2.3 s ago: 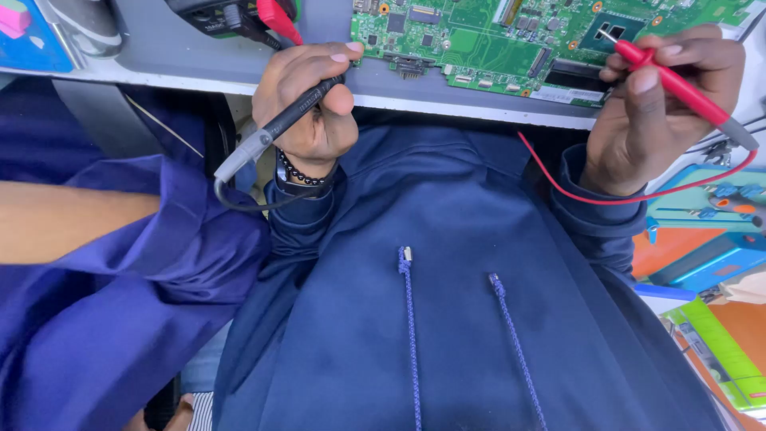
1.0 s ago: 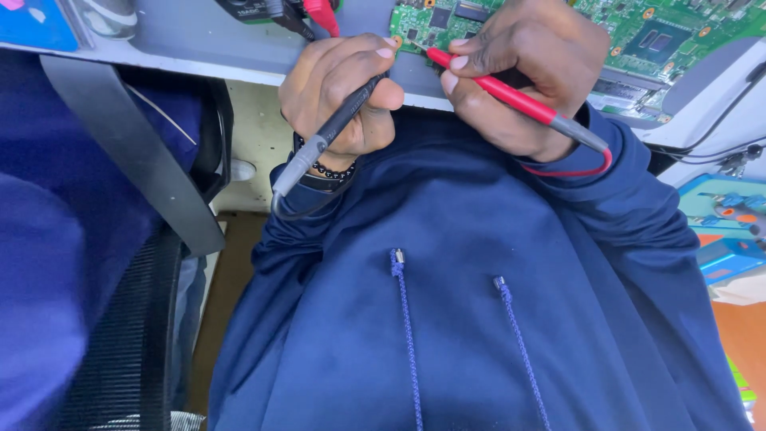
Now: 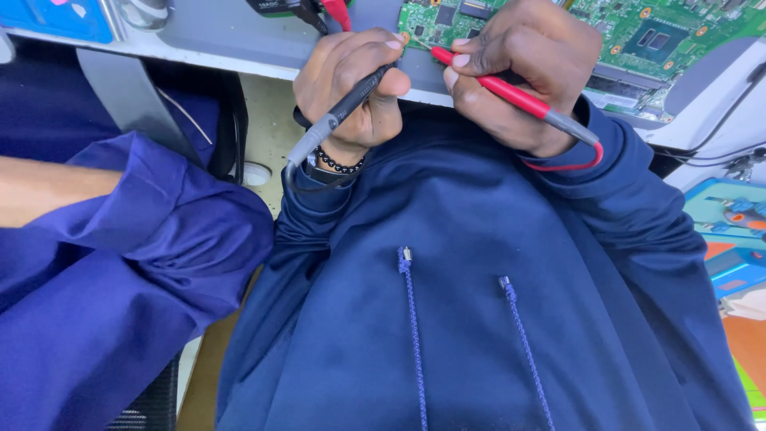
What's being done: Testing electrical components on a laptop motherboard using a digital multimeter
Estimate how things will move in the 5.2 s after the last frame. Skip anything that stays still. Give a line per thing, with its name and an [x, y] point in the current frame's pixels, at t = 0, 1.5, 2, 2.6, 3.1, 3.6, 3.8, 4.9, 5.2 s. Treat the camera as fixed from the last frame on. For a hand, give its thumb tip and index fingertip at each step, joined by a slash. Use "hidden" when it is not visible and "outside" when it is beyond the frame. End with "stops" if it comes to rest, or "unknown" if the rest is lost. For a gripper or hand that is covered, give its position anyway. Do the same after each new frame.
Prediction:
red multimeter probe: [512, 95] [528, 87] [518, 81] [515, 88] [513, 90] [504, 97] stops
black multimeter probe: [341, 110] [344, 80] [337, 71] [335, 83] [335, 90] [340, 94] [342, 97] [341, 105] [342, 106]
right hand: [447, 61]/[488, 75] [453, 59]/[473, 63] [448, 48]/[472, 55] [443, 56]/[471, 65] [445, 52]/[472, 66] [445, 58]/[492, 78] [447, 60]/[489, 80] [443, 65]/[479, 80] [441, 60]/[473, 77]

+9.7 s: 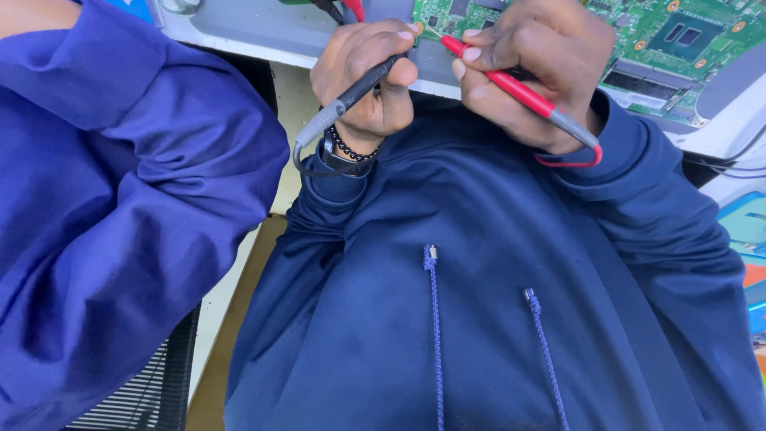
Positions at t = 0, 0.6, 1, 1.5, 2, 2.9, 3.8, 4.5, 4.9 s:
red multimeter probe: [518, 90] [508, 97] [510, 96] [509, 93] [512, 87] [550, 70] [588, 69] [600, 59] [607, 49]
black multimeter probe: [352, 95] [352, 96] [353, 94] [352, 96] [350, 92] [370, 48] [673, 414] [381, 186] [324, 82]
left hand: [405, 68]/[404, 34] [405, 71]/[404, 35] [407, 69]/[406, 36] [405, 71]/[404, 35] [409, 69]/[406, 36] [432, 47]/[423, 19] [741, 408]/[746, 318] [454, 194]/[472, 140] [386, 86]/[400, 48]
right hand: [456, 58]/[496, 70] [452, 53]/[486, 72] [450, 57]/[488, 74] [450, 58]/[489, 76] [452, 57]/[478, 67] [495, 41]/[517, 56] [540, 37]/[551, 51] outside/[543, 20] outside/[549, 10]

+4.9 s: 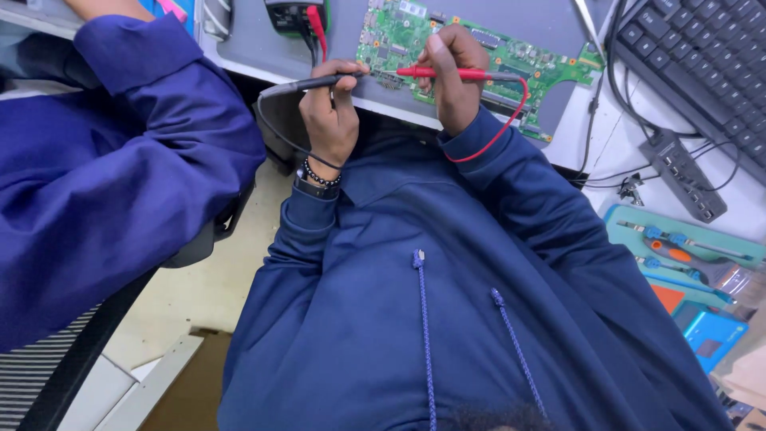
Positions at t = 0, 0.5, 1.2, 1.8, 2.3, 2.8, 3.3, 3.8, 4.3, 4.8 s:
red multimeter probe: [456, 74] [457, 63] [476, 43] [496, 39] [492, 41] [495, 49] [484, 56] stops
black multimeter probe: [311, 83] [314, 81] [328, 74] stops
left hand: [345, 80]/[353, 74] [347, 69]/[354, 56] [367, 57]/[362, 47] [366, 64]/[365, 55] [362, 68]/[364, 57] [363, 67]/[364, 57] [362, 60]/[364, 53] stops
right hand: [433, 41]/[426, 61] [451, 27]/[441, 43] [444, 41]/[450, 38] [462, 30]/[470, 31] [457, 34]/[464, 32] [456, 35]/[464, 37] [446, 35]/[453, 47] stops

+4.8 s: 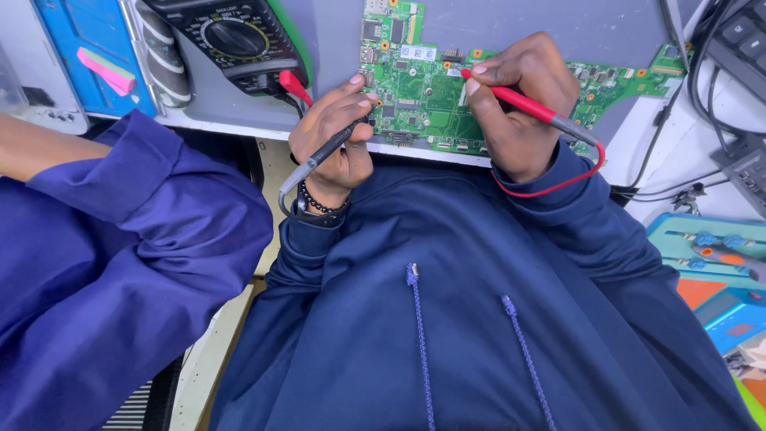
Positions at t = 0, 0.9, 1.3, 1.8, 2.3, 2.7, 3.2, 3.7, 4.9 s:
red multimeter probe: [524, 104] [526, 112] [681, 314] [763, 376] outside [740, 382] [492, 122] [467, 78] [448, 105]
black multimeter probe: [326, 151] [324, 149] [320, 143] [322, 139] [321, 135] [320, 138] [332, 151] [339, 153] [340, 157]
right hand: [473, 75]/[488, 88] [468, 106]/[475, 83] [738, 388]/[644, 371] [763, 338]/[705, 315] [748, 356]/[725, 335] outside [494, 118]/[463, 72] [414, 64]/[426, 57] [408, 72]/[427, 84]

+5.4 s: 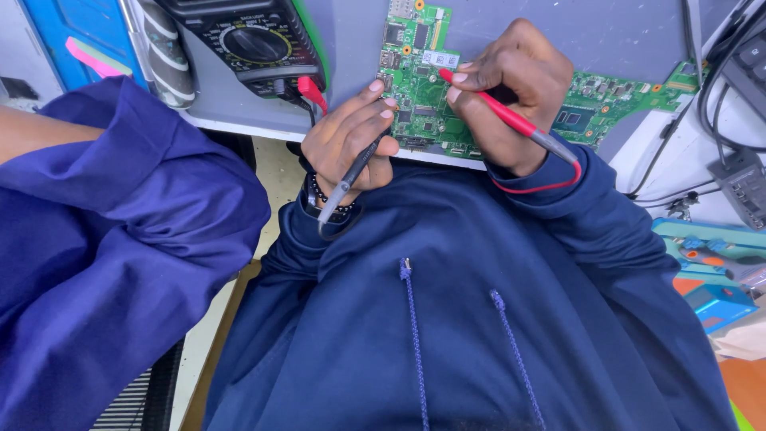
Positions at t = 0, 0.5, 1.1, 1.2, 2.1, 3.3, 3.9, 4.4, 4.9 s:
red multimeter probe: [505, 114] [506, 117] [507, 120] [506, 118] [517, 43] [508, 58] [509, 59] [523, 54] [589, 93]
right hand: [449, 77]/[468, 90] [450, 82]/[470, 98] [453, 87]/[467, 103] [452, 86]/[467, 102] [460, 19]/[474, 22] [454, 27]/[470, 34] [454, 26]/[471, 36] [465, 20]/[481, 31] [548, 76]/[560, 57]

